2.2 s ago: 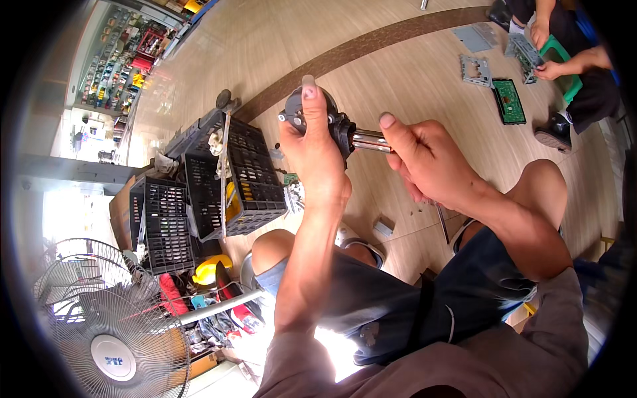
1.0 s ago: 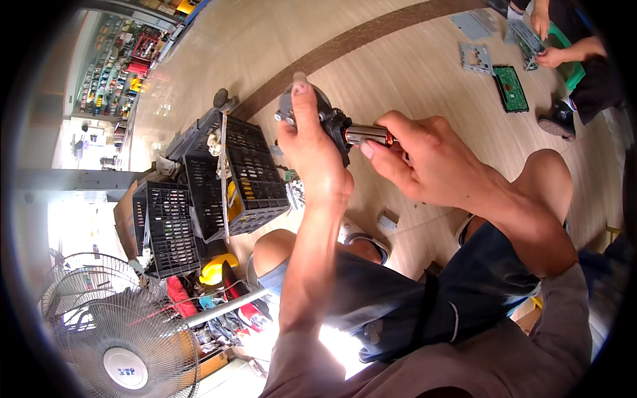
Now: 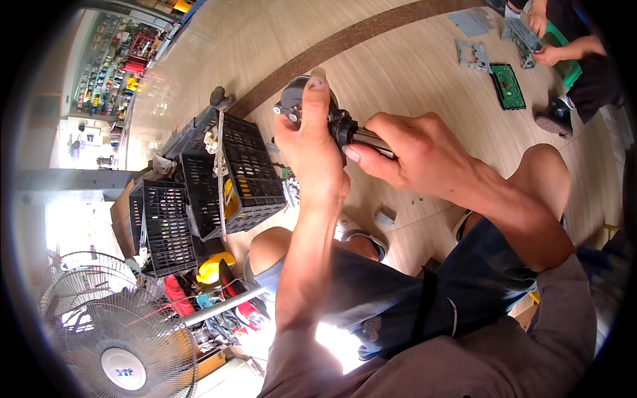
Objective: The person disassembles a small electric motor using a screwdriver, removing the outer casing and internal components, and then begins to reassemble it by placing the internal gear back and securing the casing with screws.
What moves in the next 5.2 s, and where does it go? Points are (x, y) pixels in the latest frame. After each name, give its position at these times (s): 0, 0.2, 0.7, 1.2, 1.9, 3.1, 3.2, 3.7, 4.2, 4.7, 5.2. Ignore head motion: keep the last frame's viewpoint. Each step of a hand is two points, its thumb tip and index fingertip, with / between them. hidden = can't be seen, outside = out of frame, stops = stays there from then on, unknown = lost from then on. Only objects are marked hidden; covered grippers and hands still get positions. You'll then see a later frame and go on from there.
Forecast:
black motor gearbox housing: (328, 113) (303, 112) (302, 111) (310, 110) (331, 113) (364, 126) (367, 128) (358, 123) (346, 115) (353, 115) (330, 110)
copper-wound motor armature: (373, 141) (351, 126) (361, 127) (365, 125) (371, 122) (388, 171) (389, 171) (384, 164) (375, 160) (393, 155) (384, 151)
red-handled screwdriver: hidden hidden hidden hidden (444, 187) (473, 116) (474, 115) (462, 121) hidden hidden hidden
left hand: (313, 77)/(318, 94) (282, 76)/(291, 89) (271, 83)/(289, 95) (277, 85)/(300, 94) (310, 80)/(326, 94) (377, 91)/(368, 97) (380, 95)/(370, 99) (366, 94)/(355, 96) (347, 80)/(338, 85) (357, 87)/(354, 88) (342, 85)/(336, 92)
right hand: (353, 158)/(385, 143) (369, 125)/(392, 147) (372, 144)/(373, 119) (375, 141)/(377, 116) (376, 103)/(395, 141) (377, 164)/(417, 163) (379, 162)/(416, 165) (368, 161)/(404, 156) (360, 161)/(396, 156) (372, 149)/(405, 155) (359, 146)/(391, 151)

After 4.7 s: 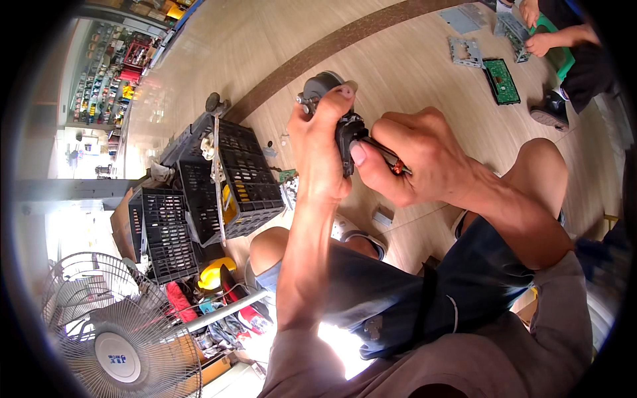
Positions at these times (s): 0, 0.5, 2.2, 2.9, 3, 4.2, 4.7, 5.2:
black motor gearbox housing: (342, 117) (320, 113) (305, 123) (326, 124) (331, 121) (313, 118) (309, 116) (311, 112)
copper-wound motor armature: (383, 155) (375, 151) (332, 144) (375, 164) (371, 156) (366, 141) (369, 139) (380, 136)
red-handled screwdriver: hidden hidden hidden hidden hidden hidden (409, 194) (411, 207)
left hand: (345, 90)/(343, 91) (331, 88)/(325, 95) (281, 84)/(304, 103) (293, 90)/(317, 109) (299, 88)/(320, 103) (287, 82)/(302, 97) (297, 87)/(305, 97) (316, 88)/(307, 92)
right hand: (362, 151)/(396, 155) (349, 148)/(382, 152) (384, 165)/(393, 145) (372, 176)/(398, 170) (367, 174)/(396, 170) (361, 155)/(364, 128) (366, 144)/(374, 149) (366, 137)/(364, 141)

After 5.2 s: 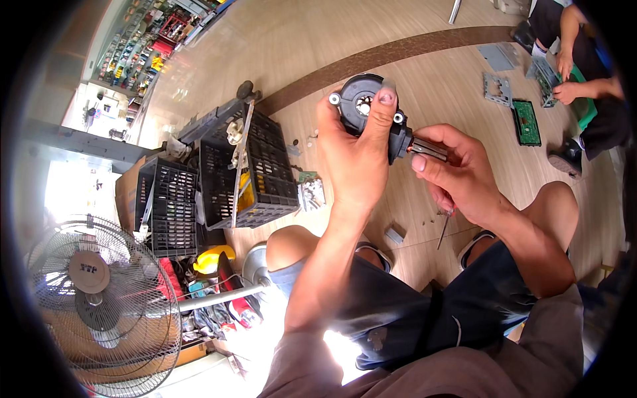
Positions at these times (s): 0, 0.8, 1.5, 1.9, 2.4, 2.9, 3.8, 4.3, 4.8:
copper-wound motor armature: (429, 149) (428, 146) (421, 145) (429, 148) (424, 146) (418, 148) (412, 144) (426, 142) (435, 142)
red-handled screwdriver: (446, 219) (443, 219) (444, 214) (443, 214) (446, 211) (455, 219) (459, 223) (454, 216) (449, 209)
left hand: (385, 93)/(370, 95) (384, 88)/(367, 89) (388, 89)/(367, 89) (385, 87)/(369, 88) (374, 85)/(367, 94) (371, 84)/(370, 98) (365, 83)/(367, 98) (369, 84)/(371, 98) (374, 86)/(373, 97)
right hand: (420, 147)/(411, 152) (423, 142)/(414, 151) (432, 131)/(418, 152) (428, 135)/(416, 157) (420, 149)/(416, 156) (429, 129)/(424, 180) (414, 149)/(409, 147) (421, 146)/(418, 122) (435, 127)/(421, 122)

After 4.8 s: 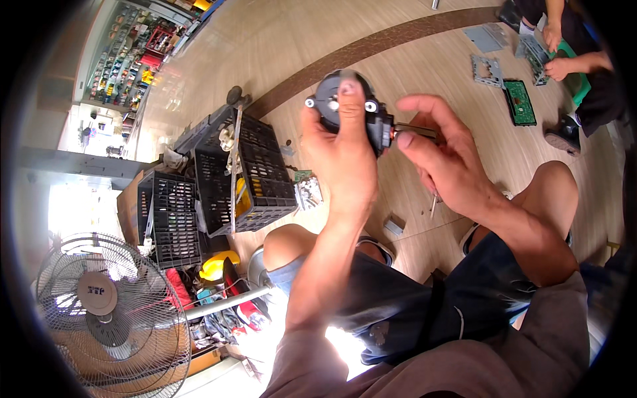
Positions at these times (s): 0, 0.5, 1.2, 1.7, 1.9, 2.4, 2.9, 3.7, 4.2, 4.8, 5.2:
black motor gearbox housing: (354, 109) (352, 110) (346, 109) (353, 112) (352, 112) (351, 115) (355, 118) (362, 127) (369, 128) (272, 125) (267, 171)
copper-wound motor armature: (415, 132) (412, 136) (396, 132) (397, 142) (402, 148) (392, 151) (390, 150) (389, 144) (400, 139) (268, 107) (256, 147)
red-handled screwdriver: (435, 201) (433, 201) (437, 208) (439, 213) (440, 215) (438, 218) hidden hidden hidden (454, 183) (445, 189)
left hand: (345, 82)/(348, 93) (349, 84)/(346, 98) (331, 84)/(341, 96) (346, 82)/(348, 95) (351, 84)/(348, 94) (344, 82)/(347, 99) (347, 84)/(352, 101) (347, 86)/(360, 109) (348, 90)/(372, 110) (247, 86)/(277, 92) (228, 133)/(274, 129)
right hand: (411, 118)/(400, 113) (408, 121)/(399, 122) (402, 136)/(412, 149) (404, 140)/(420, 162) (404, 127)/(412, 167) (401, 135)/(413, 193) (391, 142)/(408, 157) (394, 144)/(420, 162) (405, 144)/(417, 134) (403, 149)/(414, 153) (391, 232)/(399, 220)

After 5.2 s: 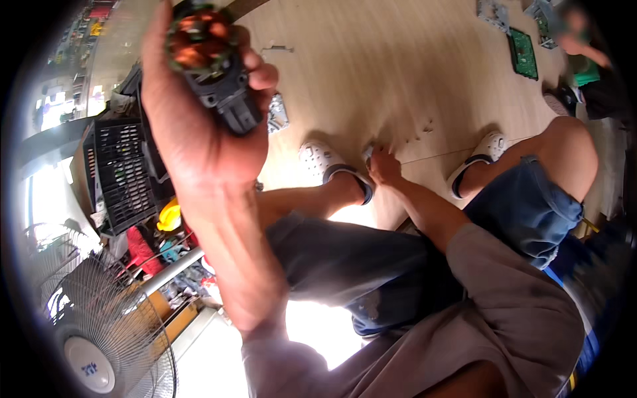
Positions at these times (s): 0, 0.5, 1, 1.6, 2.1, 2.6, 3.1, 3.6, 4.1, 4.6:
black motor gearbox housing: (219, 80) (261, 31) (344, 2) (360, 8) (352, 17) (359, 16) (371, 13) (363, 17) stops
copper-wound motor armature: (202, 42) (251, 17) (345, 17) (396, 47) (388, 44) hidden hidden hidden hidden hidden
red-handled screwdriver: (440, 122) (426, 128) (565, 62) (572, 100) (572, 125) hidden hidden hidden hidden hidden
gray metal motor casing: (369, 153) (367, 89) hidden hidden (605, 90) (515, 27) (517, 46) (480, 63) (490, 72) (523, 65)
left hand: (156, 25)/(236, 12) outside outside outside outside outside/(366, 7) outside/(373, 5) outside/(371, 10) outside/(370, 18) outside/(354, 6)
right hand: (368, 163)/(377, 149) (371, 98)/(373, 80) (507, 33)/outside (506, 72)/(531, 15) (501, 109)/(534, 36) (435, 88)/(442, 19) (420, 100)/(457, 26) (415, 98)/(439, 55) (419, 103)/(436, 47) (435, 94)/(444, 42)

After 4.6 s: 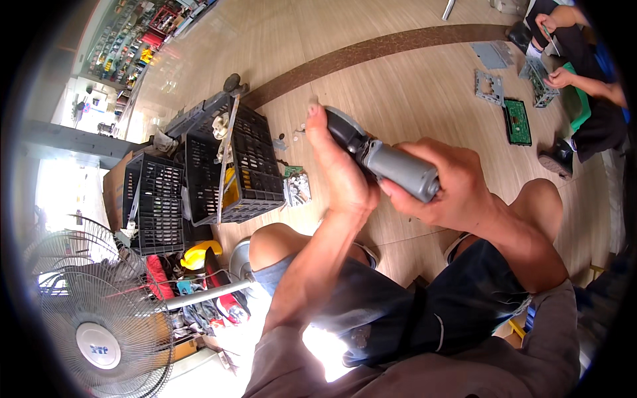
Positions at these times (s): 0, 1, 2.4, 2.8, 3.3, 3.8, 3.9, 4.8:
black motor gearbox housing: (350, 137) (370, 153) (375, 166) (365, 144) (362, 122) (363, 124) stops
gray metal motor casing: (402, 171) (425, 149) (426, 167) (425, 150) (404, 159) (391, 172) (389, 172) (397, 185)
left hand: (307, 104)/(347, 124) (354, 100)/(361, 101) (364, 117)/(370, 118) (327, 96)/(351, 93) (324, 111)/(378, 118) (330, 107)/(380, 124) stops
right hand: (391, 185)/(395, 150) (411, 144)/(406, 142) (410, 149)/(414, 157) (403, 138)/(417, 132) (385, 166)/(408, 135) (376, 197)/(398, 131) (378, 196)/(398, 130) (392, 185)/(401, 139)

